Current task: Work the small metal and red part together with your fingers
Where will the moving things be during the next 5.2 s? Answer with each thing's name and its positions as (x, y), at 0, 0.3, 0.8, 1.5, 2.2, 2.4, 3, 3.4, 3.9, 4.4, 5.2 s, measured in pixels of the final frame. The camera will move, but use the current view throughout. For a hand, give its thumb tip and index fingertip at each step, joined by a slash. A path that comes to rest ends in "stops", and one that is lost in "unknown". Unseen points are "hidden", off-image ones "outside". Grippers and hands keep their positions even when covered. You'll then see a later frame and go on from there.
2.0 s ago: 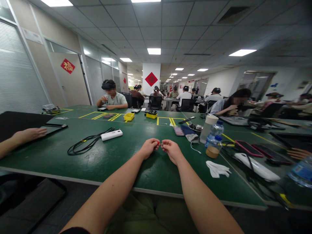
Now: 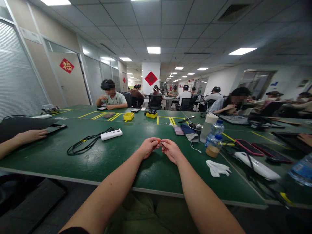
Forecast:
small red and metal part: (161, 143) (161, 143) (161, 143) (161, 142) (162, 143) (159, 143) (153, 143) (139, 144) (122, 145) (104, 147) (138, 147)
left hand: (160, 143)/(161, 141) (160, 143)/(160, 141) (161, 144)/(160, 142) (162, 146)/(161, 142) (162, 146)/(161, 142) (163, 145)/(162, 142) (154, 138)/(154, 140) (162, 148)/(160, 147) (129, 143)/(129, 144) (93, 134)/(102, 138) (160, 137)/(163, 140)

